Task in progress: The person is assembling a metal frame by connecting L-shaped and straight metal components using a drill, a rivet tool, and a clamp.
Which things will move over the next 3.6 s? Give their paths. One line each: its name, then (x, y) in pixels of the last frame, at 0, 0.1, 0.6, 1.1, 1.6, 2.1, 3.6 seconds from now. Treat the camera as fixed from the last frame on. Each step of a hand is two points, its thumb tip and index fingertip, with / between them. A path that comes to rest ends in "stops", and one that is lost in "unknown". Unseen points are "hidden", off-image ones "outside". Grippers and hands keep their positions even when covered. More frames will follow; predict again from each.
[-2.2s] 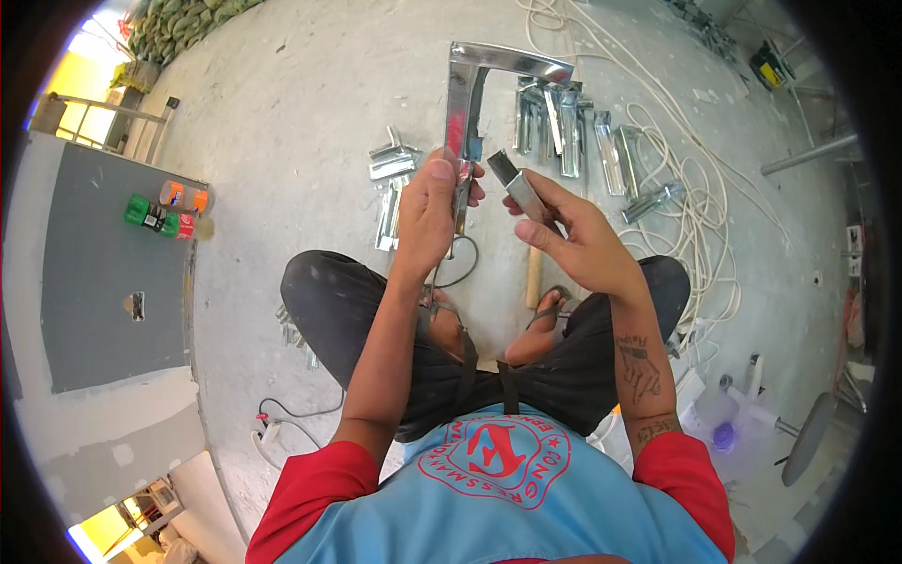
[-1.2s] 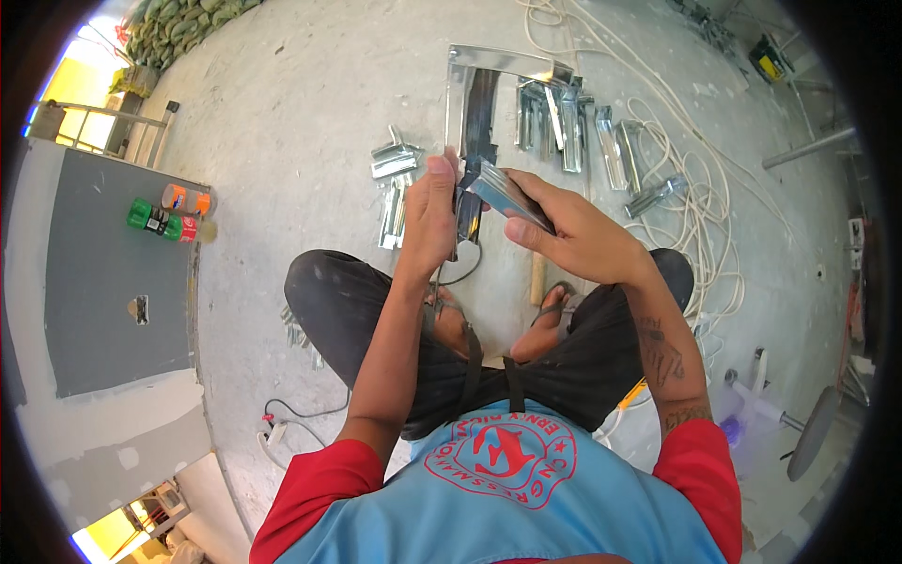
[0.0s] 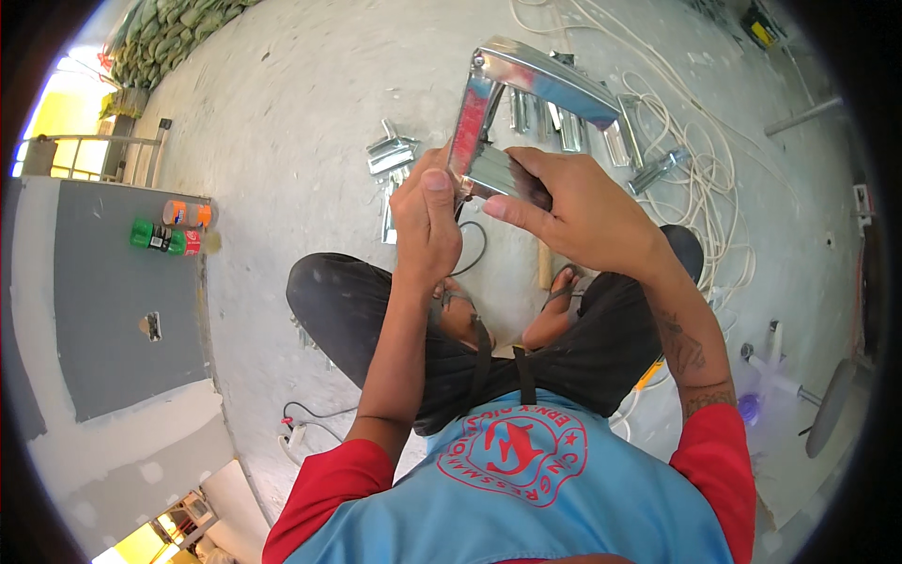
L-shaped metal frame: (476, 106) (475, 106) (507, 112) (582, 129) (594, 130) (608, 145) (546, 295)
short straight metal channel: (507, 176) (507, 175) (525, 182) (559, 206) (559, 205) (557, 239) (603, 211)
left hand: (437, 165)/(461, 143) (437, 165)/(462, 146) (470, 166)/(485, 147) (532, 229)/(502, 160) (526, 208)/(512, 145) (518, 199)/(533, 145) (440, 179)/(491, 174)
right hand: (495, 209)/(518, 182) (496, 209)/(520, 186) (514, 211)/(529, 186) (542, 232)/(532, 181) (542, 213)/(536, 193) (543, 209)/(531, 192) (594, 215)/(573, 191)

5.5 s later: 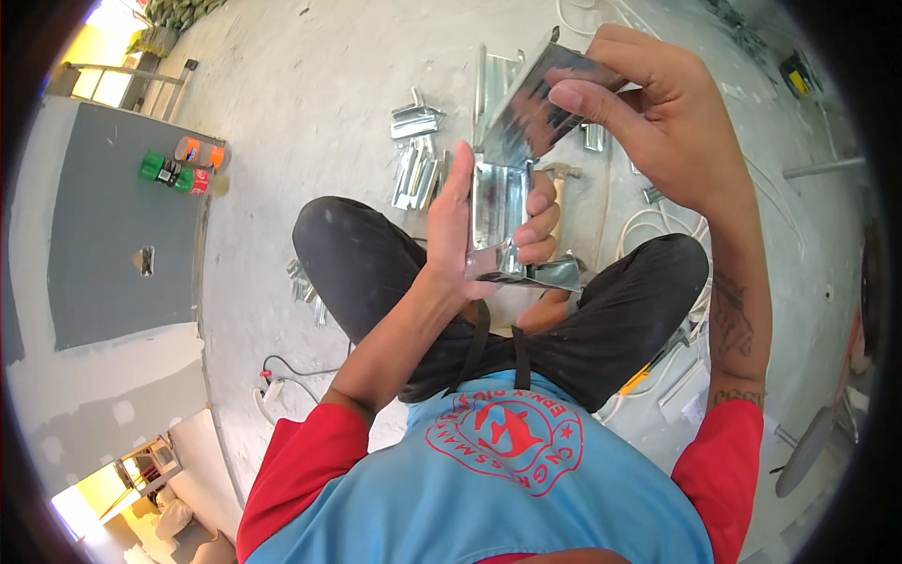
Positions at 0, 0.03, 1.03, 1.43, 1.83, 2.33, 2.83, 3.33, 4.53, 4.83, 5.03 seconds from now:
L-shaped metal frame: (500, 211) (500, 213) (479, 222) (487, 225) (509, 239) (507, 244) (492, 234) (489, 230) (487, 148) (564, 130) (592, 135)
short straight metal channel: (547, 99) (545, 100) (477, 100) (509, 105) (560, 152) (627, 208) (599, 200) (599, 214) (502, 217) (529, 179) (551, 166)
left hand: (441, 134)/(528, 185) (443, 136)/(529, 184) (478, 152)/(584, 178) (460, 154)/(559, 172) (460, 172)/(541, 201) (527, 189)/(552, 198) (498, 176)/(528, 159) (497, 198)/(516, 150) (527, 193)/(542, 126) (528, 65)/(497, 15) (416, 64)/(385, 57)
right hand: (562, 94)/(568, 86) (560, 97)/(567, 88) (536, 63)/(576, 95) (552, 99)/(571, 101) (596, 165)/(593, 143) (631, 236)/(638, 215) (604, 238)/(611, 208) (614, 229)/(613, 208) (531, 214)/(544, 192) (562, 183)/(567, 193) (579, 176)/(578, 189)

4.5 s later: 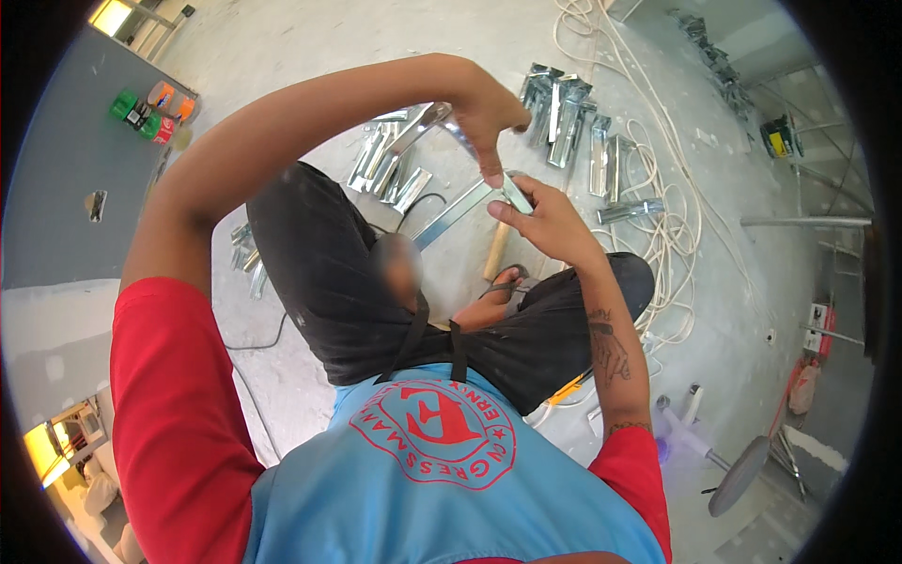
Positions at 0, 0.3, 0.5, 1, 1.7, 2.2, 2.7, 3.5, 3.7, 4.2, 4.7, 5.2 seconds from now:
L-shaped metal frame: (458, 138) (534, 138) (559, 148) (566, 147) (551, 133) (598, 222) (666, 269) (648, 258) (629, 237) (619, 228) (625, 234) (615, 222)
short straight metal channel: (454, 214) (486, 182) (511, 174) (583, 209) (405, 147) (423, 223) (441, 297) (522, 176) (606, 199) (624, 244) (610, 244) (605, 231)
left hand: (489, 185)/(515, 128) (523, 62)/(506, 13) (414, 42)/(385, 30) (269, 219)/(258, 227) (316, 228)/(307, 229) (458, 220)/(452, 172) (480, 209)/(461, 191) (499, 185)/(495, 183) (553, 208)/(543, 199) (565, 254)/(559, 234) (569, 284)/(556, 231) (566, 255)/(557, 240)
right hand: (488, 208)/(504, 191) (523, 186)/(525, 198) (539, 184)/(535, 197) (577, 174)/(561, 183) (509, 181)/(494, 196) (548, 276)/(536, 267) (634, 298)/(614, 281) (608, 294)/(604, 276) (587, 295)/(588, 275) (584, 287)/(591, 278) (591, 295)/(583, 286) (587, 293)/(599, 266)

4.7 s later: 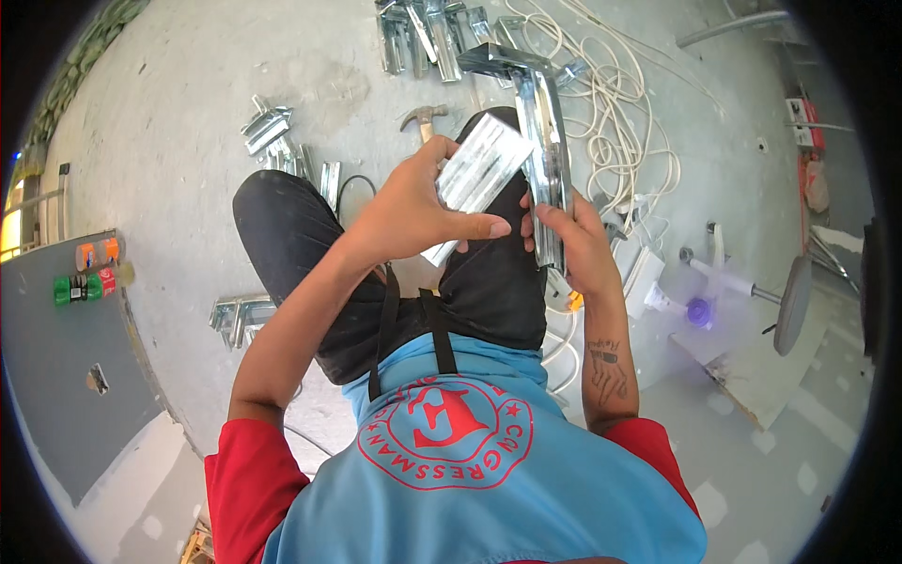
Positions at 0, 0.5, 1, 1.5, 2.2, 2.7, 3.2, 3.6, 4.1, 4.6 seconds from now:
L-shaped metal frame: (541, 120) (523, 114) (538, 122) (515, 144) (534, 146) (531, 144) (492, 157) (498, 151) (473, 162) (417, 186)
short straight metal channel: (476, 176) (470, 158) (484, 181) (474, 205) (463, 222) (460, 217) (470, 199) (502, 193) (508, 198) (500, 188)
left hand: (497, 215)/(460, 161) (479, 185)/(470, 167) (504, 208)/(482, 205) (495, 225)/(474, 235) (502, 240)/(481, 220) (500, 232)/(480, 209) (482, 215)/(482, 196) (487, 218)/(484, 200) (470, 229)/(472, 201) (469, 246)/(459, 206)
right hand: (537, 206)/(526, 199) (532, 206)/(533, 169) (541, 219)/(537, 194) (536, 244)/(531, 207) (532, 247)/(530, 225) (529, 239)/(527, 218) (507, 234)/(527, 191) (515, 228)/(526, 188) (493, 248)/(515, 196) (527, 240)/(527, 163)

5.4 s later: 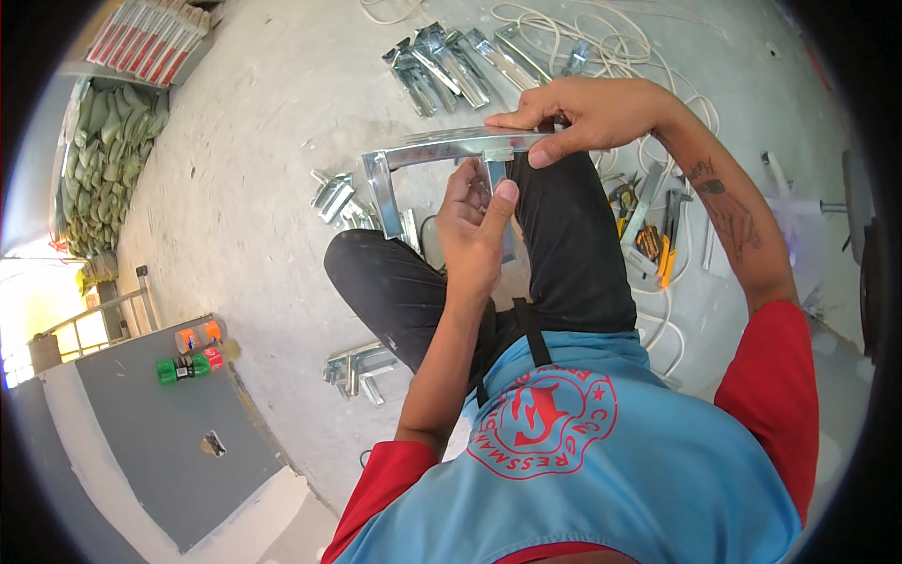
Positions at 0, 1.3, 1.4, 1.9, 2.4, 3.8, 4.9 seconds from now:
L-shaped metal frame: (440, 145) (501, 151) (500, 149) (456, 156) (451, 160) (441, 138) (494, 143)
short straight metal channel: (495, 176) (521, 216) (518, 214) (495, 219) (493, 224) (494, 195) (530, 187)
locking C-clamp pliers: (601, 168) (601, 168) (601, 168) (601, 168) (603, 148) (584, 229) (474, 103)
left hand: (512, 185)/(482, 162) (543, 199)/(528, 198) (538, 197)/(525, 195) (507, 188)/(496, 186) (506, 193)/(494, 195) (493, 161)/(498, 170) (541, 190)/(526, 190)
right hand: (535, 170)/(492, 132) (538, 173)/(544, 189) (536, 172)/(542, 186) (593, 170)/(605, 169) (606, 170)/(604, 160) (594, 271)/(600, 249) (542, 124)/(549, 109)

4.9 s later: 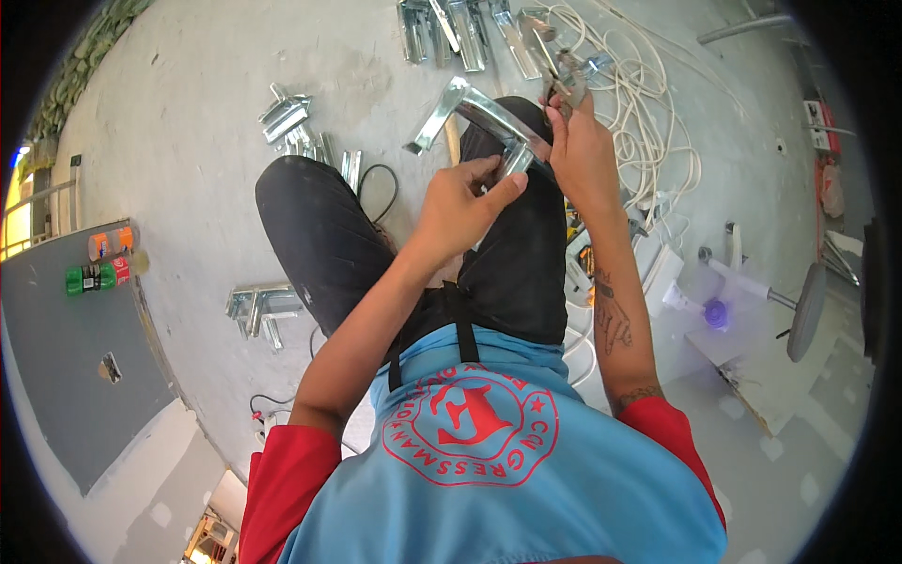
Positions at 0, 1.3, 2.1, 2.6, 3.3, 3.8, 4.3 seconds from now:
L-shaped metal frame: (486, 113) (491, 113) (485, 114) (515, 130) (487, 121) (501, 110) (546, 124)
short straight metal channel: (507, 172) (498, 191) (492, 180) (497, 194) (504, 200) (525, 167) (548, 179)
locking C-clamp pliers: (557, 68) (618, 209) (577, 149) (578, 145) (580, 146) (604, 130) (616, 110)
left hand: (521, 180)/(500, 173) (522, 171)/(507, 174) (504, 201)/(473, 123) (463, 253)/(521, 108) (527, 264)/(496, 160) (522, 189)/(506, 178) (539, 192)/(520, 186)
right hand: (546, 114)/(559, 102) (620, 238)/(616, 222) (558, 176)/(560, 147) (561, 174)/(566, 152) (566, 177)/(568, 160) (588, 171)/(586, 158) (613, 146)/(608, 135)

